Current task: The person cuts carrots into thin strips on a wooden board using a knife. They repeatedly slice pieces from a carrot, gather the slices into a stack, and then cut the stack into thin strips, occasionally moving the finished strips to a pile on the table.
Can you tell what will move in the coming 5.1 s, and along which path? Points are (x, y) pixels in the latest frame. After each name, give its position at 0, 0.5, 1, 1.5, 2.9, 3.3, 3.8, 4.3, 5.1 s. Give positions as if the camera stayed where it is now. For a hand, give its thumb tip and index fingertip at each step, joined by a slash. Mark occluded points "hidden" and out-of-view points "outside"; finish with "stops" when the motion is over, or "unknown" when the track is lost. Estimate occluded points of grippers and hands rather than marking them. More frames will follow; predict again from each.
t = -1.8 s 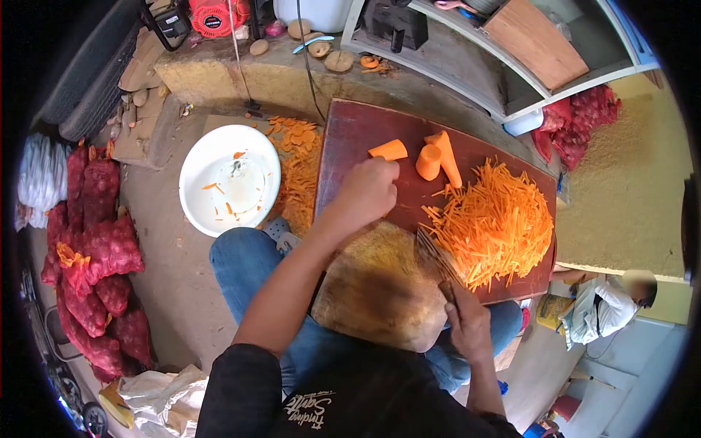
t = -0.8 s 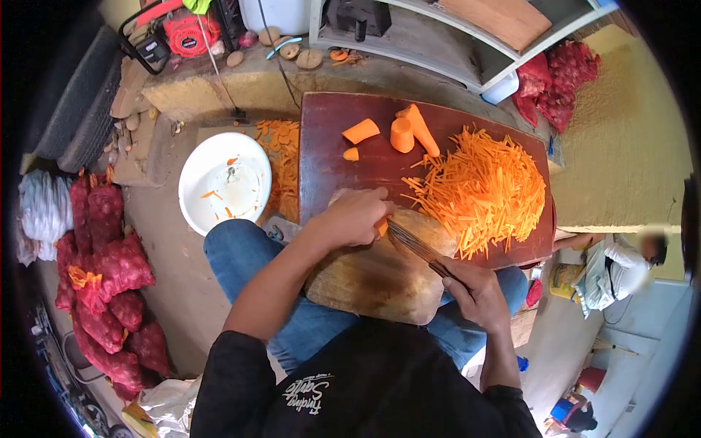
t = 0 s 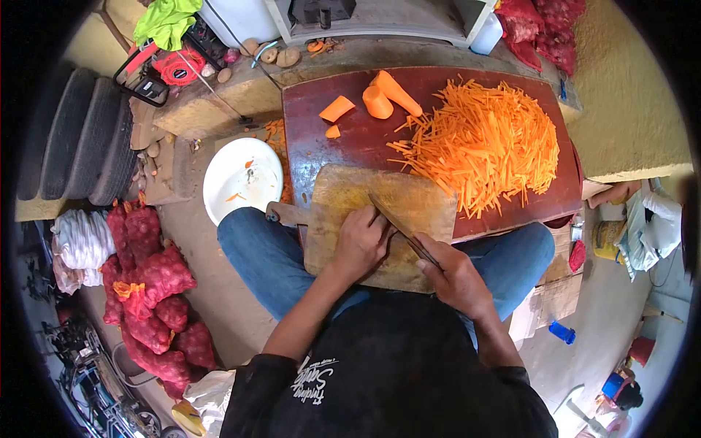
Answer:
kitchen knife with patterned blade: (401, 228) (405, 241) (399, 231) (382, 214) (379, 220) (380, 227) (380, 228) (381, 227) (394, 233)
wedge-shaped carrot piece: (378, 206) (383, 213) (384, 215) (388, 216) (388, 217) (388, 221) (388, 223) (389, 221) (397, 216)
left hand: (392, 230)/(390, 219) (382, 235)/(388, 222) (380, 233)/(391, 220) (381, 233)/(388, 222) (377, 236)/(383, 226) (375, 239)/(380, 228) (374, 241)/(380, 227) (373, 244)/(378, 230) (358, 216)/(355, 205)
right hand: (420, 264)/(420, 235) (426, 286)/(427, 252) (416, 272)/(417, 239) (404, 260)/(405, 224) (400, 263)/(402, 228) (400, 271)/(402, 236) (402, 269)/(403, 235) (399, 267)/(401, 234) (416, 275)/(417, 245)

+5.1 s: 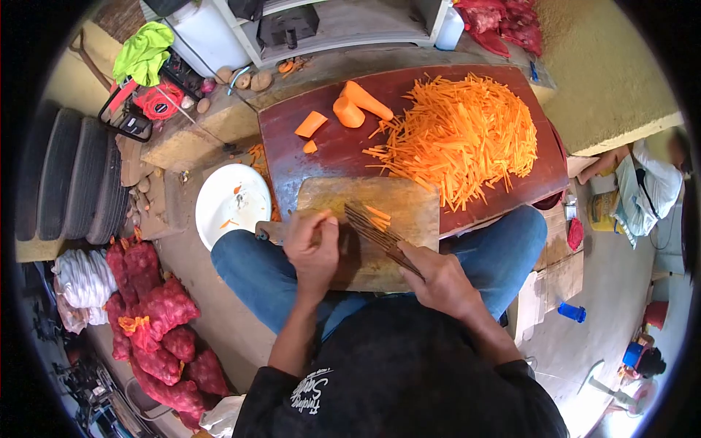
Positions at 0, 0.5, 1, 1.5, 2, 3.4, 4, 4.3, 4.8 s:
kitchen knife with patterned blade: (378, 234) (391, 249) (391, 227) (458, 170) (475, 175) (337, 157) (383, 226) (399, 235) (380, 242)
small carrot tip: (310, 147) (310, 147) (310, 147) (310, 147) (310, 147) (319, 153) (354, 210) (356, 219) (359, 232)
left hand: (340, 223)/(335, 213) (378, 216)/(376, 181) (346, 200)/(341, 187) (438, 173)/(434, 146) (452, 156)/(448, 120) (306, 163)/(299, 155) (343, 224)/(347, 202) (352, 227)/(353, 216) (364, 240)/(361, 235)
right hand: (405, 273)/(402, 243) (410, 282)/(403, 257) (421, 254)/(420, 235) (470, 205)/(466, 181) (480, 211)/(476, 185) (359, 170)/(362, 159) (419, 248)/(411, 228) (441, 258)/(431, 239) (402, 276)/(399, 244)

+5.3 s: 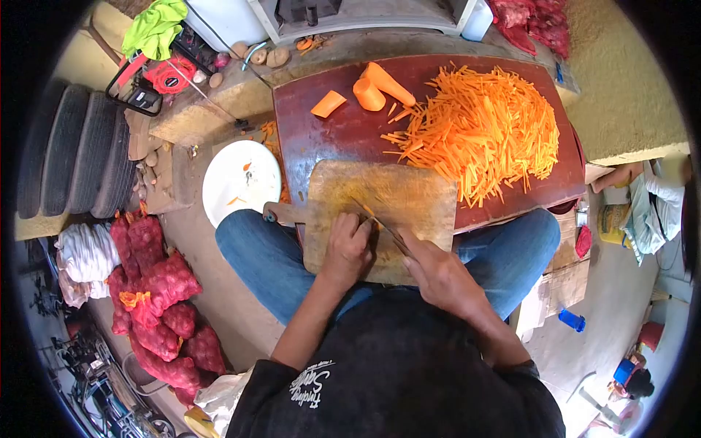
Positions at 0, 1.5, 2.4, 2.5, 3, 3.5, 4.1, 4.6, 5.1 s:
kitchen knife with patterned blade: (382, 226) (376, 236) (482, 196) (476, 192) (421, 222) (422, 224) (412, 231) (417, 232) (411, 238)
short angled carrot chunk: (328, 104) (328, 104) (328, 104) (328, 104) (334, 102) (336, 147) (379, 214) (366, 213) (370, 217)
left hand: (366, 237)/(371, 222) (361, 235)/(359, 231) (455, 168)/(454, 146) (455, 150)/(452, 129) (343, 113)/(334, 90) (345, 161)/(334, 136) (379, 229)/(378, 209) (364, 223)/(365, 201) (368, 233)/(374, 220)
right hand: (407, 263)/(405, 229) (403, 271)/(398, 239) (476, 233)/(470, 205) (478, 236)/(473, 208) (438, 262)/(438, 234) (430, 265)/(432, 235) (432, 273)/(435, 241) (437, 270)/(436, 240) (437, 281)/(437, 246)

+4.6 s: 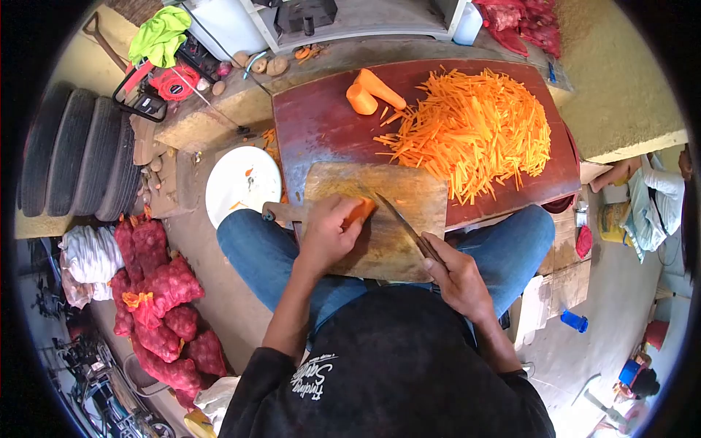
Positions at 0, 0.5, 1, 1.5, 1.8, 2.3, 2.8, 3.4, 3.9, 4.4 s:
kitchen knife with patterned blade: (406, 227) (400, 231) (399, 238) (407, 235) (413, 227) (392, 241) (383, 232) (391, 237) (364, 215) (382, 233)
left hand: (357, 220)/(357, 199) (361, 229)/(365, 216) (359, 235)/(366, 217) (360, 230)/(360, 209) (356, 229)/(351, 207) (359, 231)/(358, 212) (359, 236)/(359, 219) stops
right hand: (426, 263)/(426, 234) (426, 273)/(425, 239) (418, 285)/(421, 249) (422, 276)/(424, 241) (433, 268)/(435, 238) (413, 278)/(411, 248) (403, 264)/(401, 235) (414, 275)/(409, 242) (386, 248)/(383, 222) (409, 271)/(402, 237)

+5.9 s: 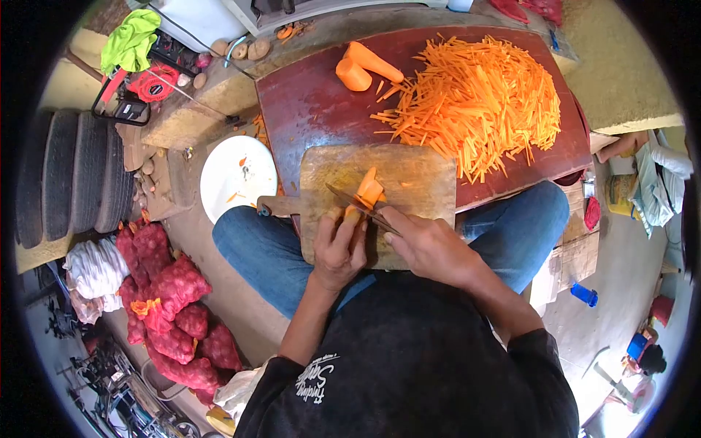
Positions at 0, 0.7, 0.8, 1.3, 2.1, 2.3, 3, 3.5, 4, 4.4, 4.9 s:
kitchen knife with patterned blade: (363, 208) (373, 221) (369, 216) (379, 226) (374, 217) (371, 227) (377, 225) (364, 230) (362, 224) (359, 229) (365, 225)
left hand: (359, 225)/(358, 212) (357, 226)/(346, 211) (360, 225)/(349, 210) (361, 222)/(347, 210) (357, 224)/(344, 210) (357, 224)/(344, 212) (355, 224)/(345, 213) stops
right hand: (389, 242)/(384, 214) (404, 259)/(395, 225) (401, 253)/(393, 221) (406, 259)/(395, 224) (404, 254)/(398, 222) (400, 264)/(393, 231) (403, 254)/(398, 225) (391, 265)/(387, 232) (390, 261)/(383, 226) (392, 267)/(388, 239) (397, 264)/(393, 235)

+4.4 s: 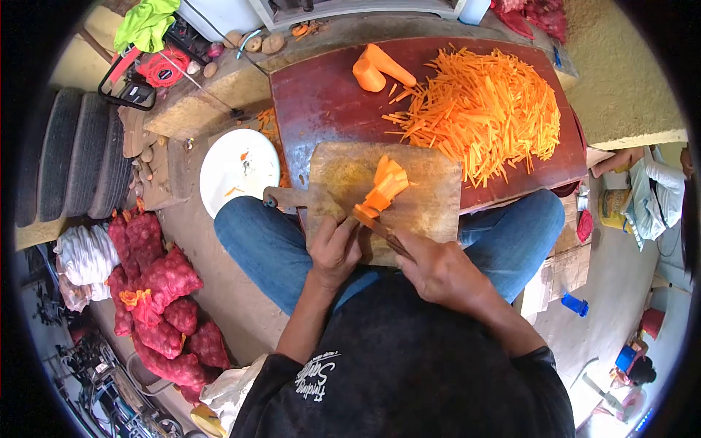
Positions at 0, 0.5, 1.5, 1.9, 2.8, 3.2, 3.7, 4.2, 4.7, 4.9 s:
kitchen knife with patterned blade: (370, 222) (378, 217) (400, 202) (434, 195) (404, 137) (430, 173) (425, 190) (424, 190) (414, 194) (406, 197)
short angled carrot chunk: (380, 192) (383, 190) (379, 193) (391, 186) (364, 121) (367, 124) (363, 124) (360, 124) (364, 122) (366, 123)
left hand: (358, 224)/(355, 217) (357, 221)/(356, 212) (371, 221)/(360, 196) (390, 214)/(378, 177) (361, 135)/(358, 107) (370, 162)/(358, 121) (351, 136)/(342, 109) (358, 138)/(338, 112) (365, 135)/(353, 116) (367, 135)/(357, 121)
right hand: (401, 261)/(398, 233) (408, 257)/(404, 228) (432, 242)/(429, 220) (452, 228)/(446, 215) (414, 161)/(410, 164) (446, 207)/(440, 189) (437, 225)/(434, 203) (438, 224)/(436, 202) (425, 232)/(431, 207) (416, 239)/(421, 213)

